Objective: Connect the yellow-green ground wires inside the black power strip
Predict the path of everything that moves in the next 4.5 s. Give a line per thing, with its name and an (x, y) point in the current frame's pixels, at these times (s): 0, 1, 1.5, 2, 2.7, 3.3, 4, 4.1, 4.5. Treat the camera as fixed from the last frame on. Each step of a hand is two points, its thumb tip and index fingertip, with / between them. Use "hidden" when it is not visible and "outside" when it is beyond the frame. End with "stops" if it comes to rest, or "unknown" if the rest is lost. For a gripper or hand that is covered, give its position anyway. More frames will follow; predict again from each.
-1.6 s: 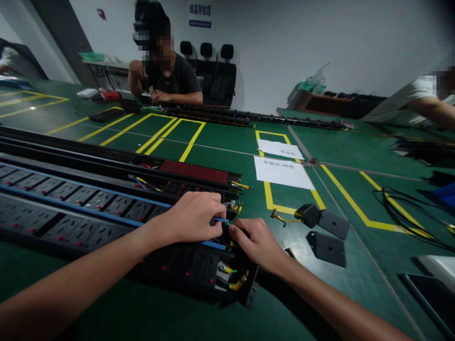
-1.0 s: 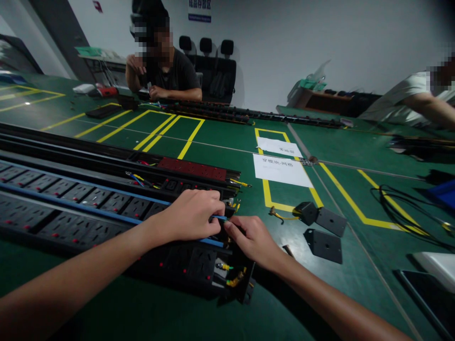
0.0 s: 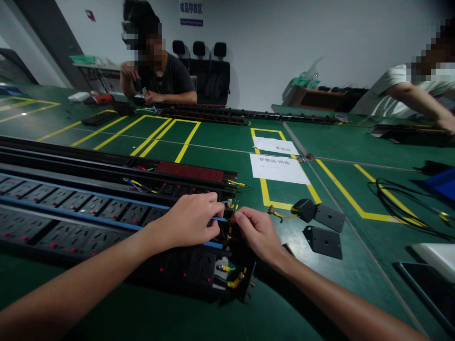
left hand: (214, 220)/(215, 221) (225, 235)/(217, 220) (226, 226)/(218, 219) (222, 220)/(217, 219) (215, 219)/(216, 220) stops
right hand: (236, 214)/(235, 229) (234, 216)/(238, 240) (234, 217)/(242, 238) (232, 216)/(245, 236) (230, 245)/(235, 247) (231, 232)/(242, 240) (233, 215)/(241, 233) stops

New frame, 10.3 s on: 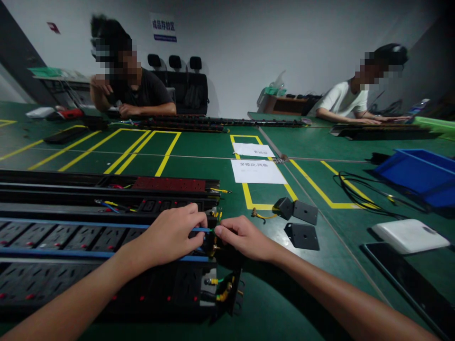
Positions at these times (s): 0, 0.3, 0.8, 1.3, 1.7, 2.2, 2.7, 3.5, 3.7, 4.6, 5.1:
black end cap plate: (303, 236) (303, 236) (303, 236) (303, 236) (300, 230) (298, 224) (239, 229) (243, 237) (244, 236) (239, 231) (236, 228)
right hand: (214, 229)/(229, 244) (214, 230)/(229, 244) (214, 229)/(229, 244) (218, 228)/(231, 242) (287, 219)/(295, 211) (287, 228)/(291, 205) (238, 228)/(230, 217) (236, 225)/(232, 224) (236, 224)/(232, 224) (237, 233)/(237, 213) (238, 227)/(234, 207)

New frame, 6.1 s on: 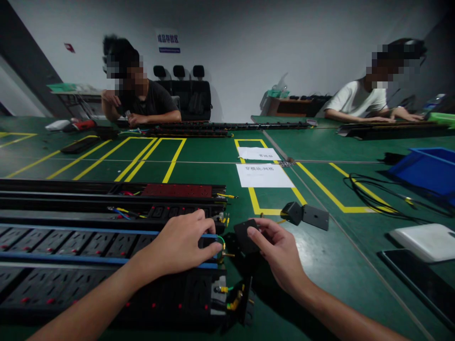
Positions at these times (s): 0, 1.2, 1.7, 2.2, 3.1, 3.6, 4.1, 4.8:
black end cap plate: (247, 237) (240, 249) (239, 252) (238, 256) (232, 259) (232, 258) stops
left hand: (217, 244)/(211, 238) (222, 252)/(210, 237) stops
right hand: (248, 228)/(246, 224) (244, 236)/(237, 232) (242, 240)/(236, 243) (238, 244)/(234, 252) (238, 245)/(237, 262) (242, 242)/(238, 259) (244, 237)/(231, 248) (242, 238)/(229, 242)

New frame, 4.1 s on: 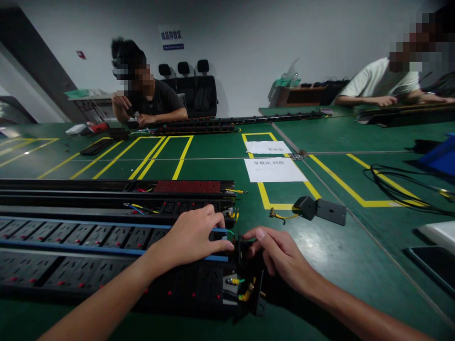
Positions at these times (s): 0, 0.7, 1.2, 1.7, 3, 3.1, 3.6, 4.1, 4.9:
left hand: (232, 247)/(221, 232) (232, 247)/(220, 232) (230, 246)/(221, 232) (230, 248)/(220, 233) (231, 247)/(221, 233) (231, 245)/(221, 232) (232, 235)/(222, 231) (232, 233)/(222, 231) (229, 230)/(220, 229)
right hand: (254, 230)/(241, 242) (252, 232)/(238, 236) (260, 233)/(237, 231) (259, 237)/(237, 231) (257, 238)/(237, 230) (259, 230)/(241, 223) (408, 262)/(406, 236) outside outside

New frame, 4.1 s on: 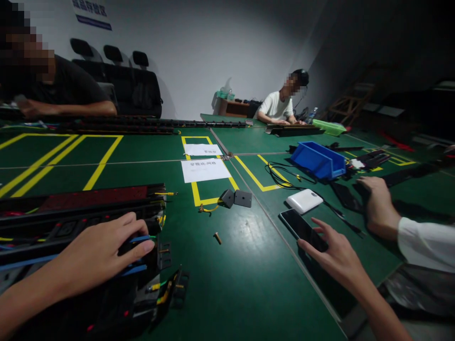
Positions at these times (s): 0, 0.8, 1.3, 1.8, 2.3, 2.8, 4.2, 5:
left hand: (151, 243)/(145, 244) (150, 240)/(145, 242) (151, 241)/(145, 243) (150, 242)/(145, 241) (150, 242)/(145, 241) (151, 243)/(144, 244) (151, 241)/(146, 242) (128, 214)/(129, 230)
right hand: (300, 238)/(308, 219) (324, 239)/(318, 221) (316, 242)/(315, 221) (326, 236)/(319, 222) (297, 236)/(307, 216) (296, 233)/(308, 216) (269, 220)/(270, 206) (200, 212)/(199, 210)

